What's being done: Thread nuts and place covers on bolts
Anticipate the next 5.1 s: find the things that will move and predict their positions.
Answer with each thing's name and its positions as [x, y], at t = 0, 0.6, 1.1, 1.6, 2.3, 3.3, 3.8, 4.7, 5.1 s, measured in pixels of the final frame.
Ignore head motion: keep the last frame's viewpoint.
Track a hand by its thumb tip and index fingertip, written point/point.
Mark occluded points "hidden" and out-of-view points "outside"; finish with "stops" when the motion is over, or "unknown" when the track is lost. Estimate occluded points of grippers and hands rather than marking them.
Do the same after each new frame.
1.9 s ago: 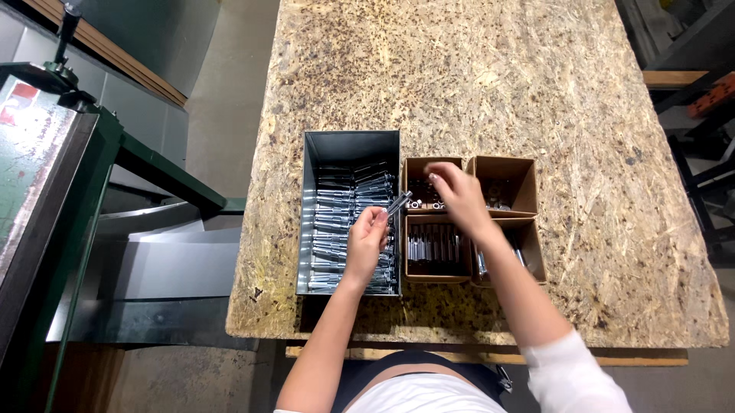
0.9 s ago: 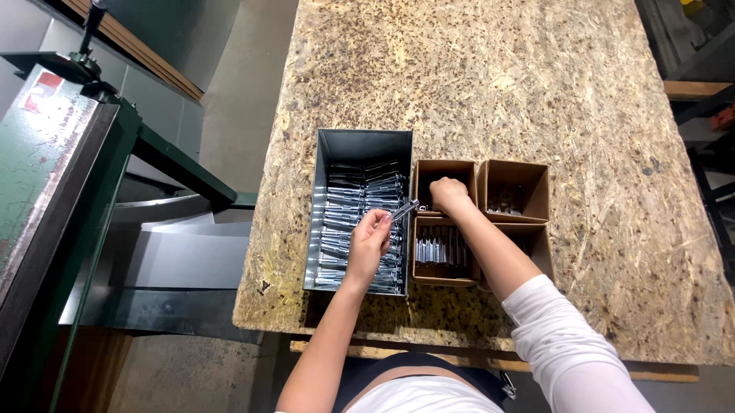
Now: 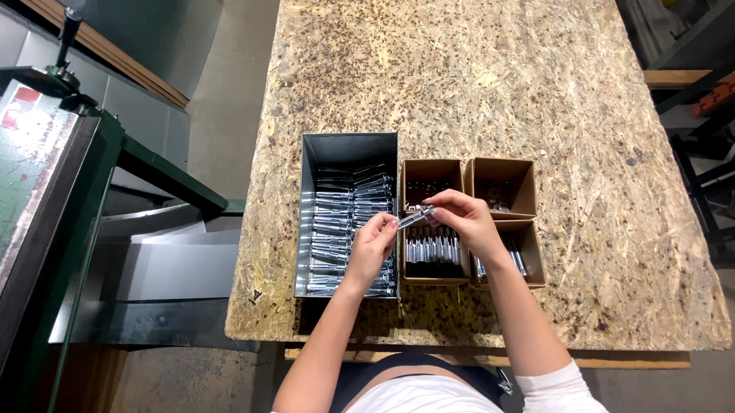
steel bolt with sleeve and washer: [411, 219] [416, 228] [420, 228] [426, 231] [423, 227] [369, 258] [376, 261] [378, 260] hidden
steel hex nut: [431, 211] [434, 220] [439, 222] [447, 227] [443, 218] hidden hidden hidden hidden
left hand: [395, 222]/[402, 229] [401, 230]/[405, 238] [405, 228]/[410, 237] [414, 231]/[417, 235] [406, 228]/[411, 236] [369, 271]/[373, 269] [374, 268]/[378, 265] [374, 264]/[382, 263] [408, 248]/[415, 241]
right hand: [432, 213]/[427, 203] [432, 223]/[430, 217] [440, 219]/[433, 223] [443, 209]/[452, 244] [445, 207]/[443, 230] [479, 214]/[475, 223] [499, 243]/[498, 242] [487, 250]/[501, 252] [485, 235]/[482, 229]

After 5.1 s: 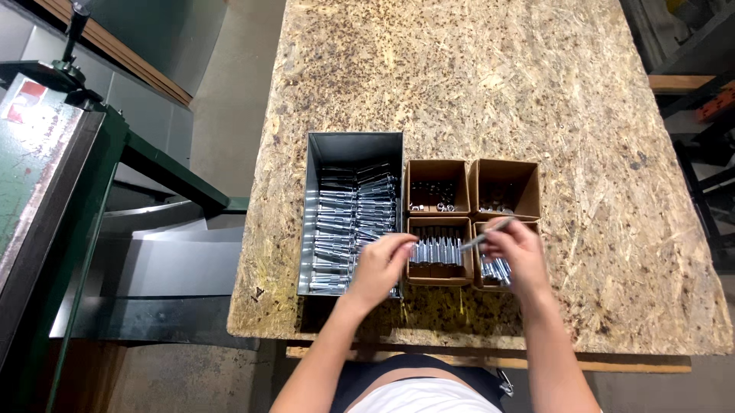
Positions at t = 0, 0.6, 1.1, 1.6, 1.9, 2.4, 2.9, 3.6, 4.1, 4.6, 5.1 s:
steel bolt: [486, 234] [377, 223] [375, 229] [396, 237] [404, 230] [418, 240] [406, 238] [401, 238] [408, 222] [401, 218] [386, 219]
steel bolt sleeve: hidden hidden hidden [453, 232] [443, 229] [429, 238] [414, 237] [409, 237] [414, 220] [403, 217] [388, 217]
steel washer: hidden hidden hidden hidden hidden hidden hidden hidden [465, 199] [413, 211] [398, 211]
left hand: [409, 248]/[417, 241] [360, 235]/[373, 242] [359, 239]/[372, 245] [376, 238]/[384, 241] [383, 229]/[391, 234] [417, 247]/[423, 236] [399, 244]/[403, 247] [393, 242]/[395, 245] [398, 227]/[403, 232] [387, 225]/[395, 231] [369, 224]/[383, 229]
right hand: [487, 236]/[484, 230] [431, 266]/[428, 242] [427, 253]/[421, 243] [457, 225]/[444, 225] [451, 233]/[437, 219] [424, 239]/[421, 221] [489, 199]/[487, 195] [478, 213]/[488, 200] [461, 206]/[460, 184] [418, 220]/[412, 201] [434, 206]/[433, 205]

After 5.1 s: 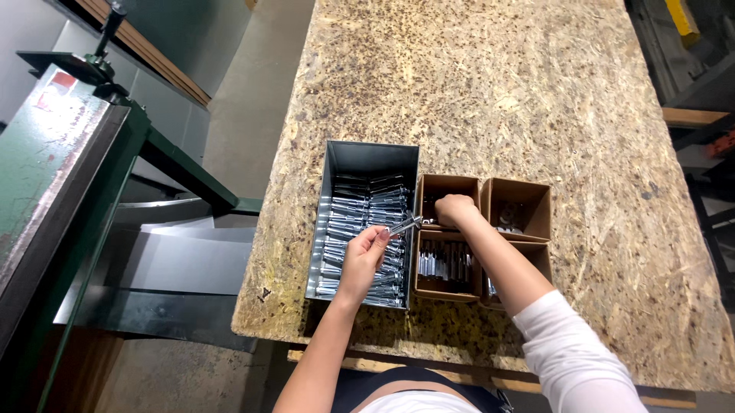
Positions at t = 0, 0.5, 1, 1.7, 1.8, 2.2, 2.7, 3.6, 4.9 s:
steel bolt: [402, 227] [397, 228] [397, 231] [401, 229] [405, 229] [427, 238] [428, 244] stops
steel bolt sleeve: [404, 226] [400, 226] [401, 230] [403, 228] [407, 228] [429, 237] [431, 242] stops
steel washer: [415, 220] [410, 222] [412, 224] [415, 222] [419, 224] [443, 236] [445, 241] stops
steel hex nut: hidden hidden hidden [436, 198] [443, 204] [448, 235] [450, 240] stops
left hand: [385, 231]/[398, 237] [381, 231]/[394, 236] [381, 234]/[393, 239] [384, 231]/[397, 237] [390, 231]/[401, 238] [411, 238]/[416, 249] stops
right hand: [445, 219]/[444, 219] [444, 216]/[442, 216] [446, 203]/[446, 203] [439, 202]/[438, 199] [447, 208]/[440, 205] [450, 237]/[442, 231] [448, 245]/[446, 229] [453, 235]/[451, 254] [450, 247]/[451, 237]

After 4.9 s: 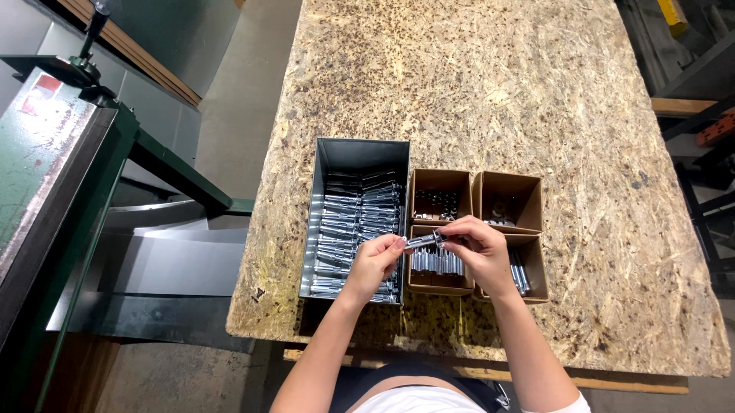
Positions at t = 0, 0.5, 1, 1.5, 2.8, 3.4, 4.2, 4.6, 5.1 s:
steel bolt: [420, 241] [424, 239] [421, 239] [420, 237] [422, 240] [415, 255] [410, 250] [371, 210] [381, 193]
left hand: [402, 241]/[411, 251] [406, 242]/[416, 250] [401, 238]/[411, 250] [401, 237]/[410, 252] [402, 243]/[410, 255] [401, 253]/[407, 266] [403, 258]/[404, 258] [367, 213]/[375, 210] [378, 209]/[380, 203]
right hand: [441, 243]/[442, 233] [446, 227]/[445, 250] [442, 236]/[438, 226] [442, 231]/[436, 224] [443, 234]/[435, 237] [433, 239]/[442, 262] [424, 237]/[433, 253] [474, 223]/[466, 232] [510, 240]/[504, 245]

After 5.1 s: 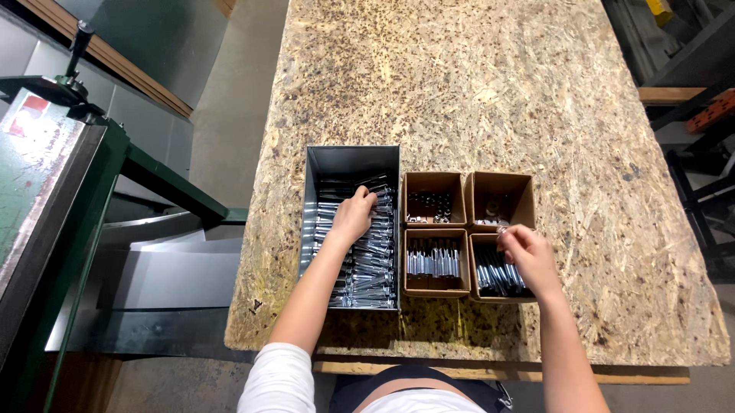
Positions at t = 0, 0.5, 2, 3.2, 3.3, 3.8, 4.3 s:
steel bolt: hidden hidden [372, 244] [419, 237] [422, 239] [410, 239] [414, 246]
steel bolt sleeve: hidden hidden hidden [458, 228] [450, 231] [416, 235] [420, 242]
left hand: [371, 212]/[372, 206] [388, 244]/[389, 247] [355, 249]/[367, 251] [400, 240]/[408, 242] [407, 242]/[416, 243] [400, 246]/[404, 253] [403, 251]/[408, 260]
right hand: [503, 237]/[497, 242] [483, 265]/[494, 265] [421, 258]/[435, 256] [473, 228]/[466, 222] [466, 233]/[460, 226] [477, 196]/[473, 192] [488, 218]/[487, 215]

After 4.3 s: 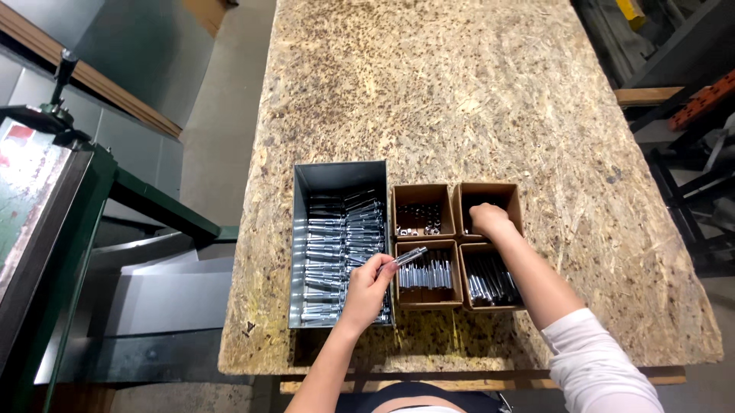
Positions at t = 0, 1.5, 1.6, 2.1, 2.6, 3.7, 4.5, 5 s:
steel bolt: [405, 258] [405, 232] [400, 228] [371, 235] [372, 237] [397, 248] [410, 244] [407, 242]
steel bolt sleeve: [411, 255] [409, 229] [402, 226] [374, 231] [375, 234] [401, 246] [415, 243] [409, 240]
steel washer: hidden [419, 223] [412, 219] [382, 224] [385, 227] [414, 237] [429, 238] [423, 232]
steel hex nut: hidden hidden hidden hidden [406, 209] [418, 237] [435, 236] [427, 230]
left hand: [395, 264]/[400, 273] [396, 237]/[403, 245] [386, 238]/[395, 245] [354, 242]/[367, 248] [357, 243]/[369, 250] [382, 247]/[392, 264] [396, 252]/[400, 257] [391, 248]/[403, 259]
right hand: [479, 224]/[478, 222] [424, 237]/[417, 206] [431, 222]/[424, 190] [418, 229]/[417, 226] [405, 209]/[404, 204] [416, 240]/[413, 236] [433, 220]/[432, 239] [431, 232]/[423, 221]

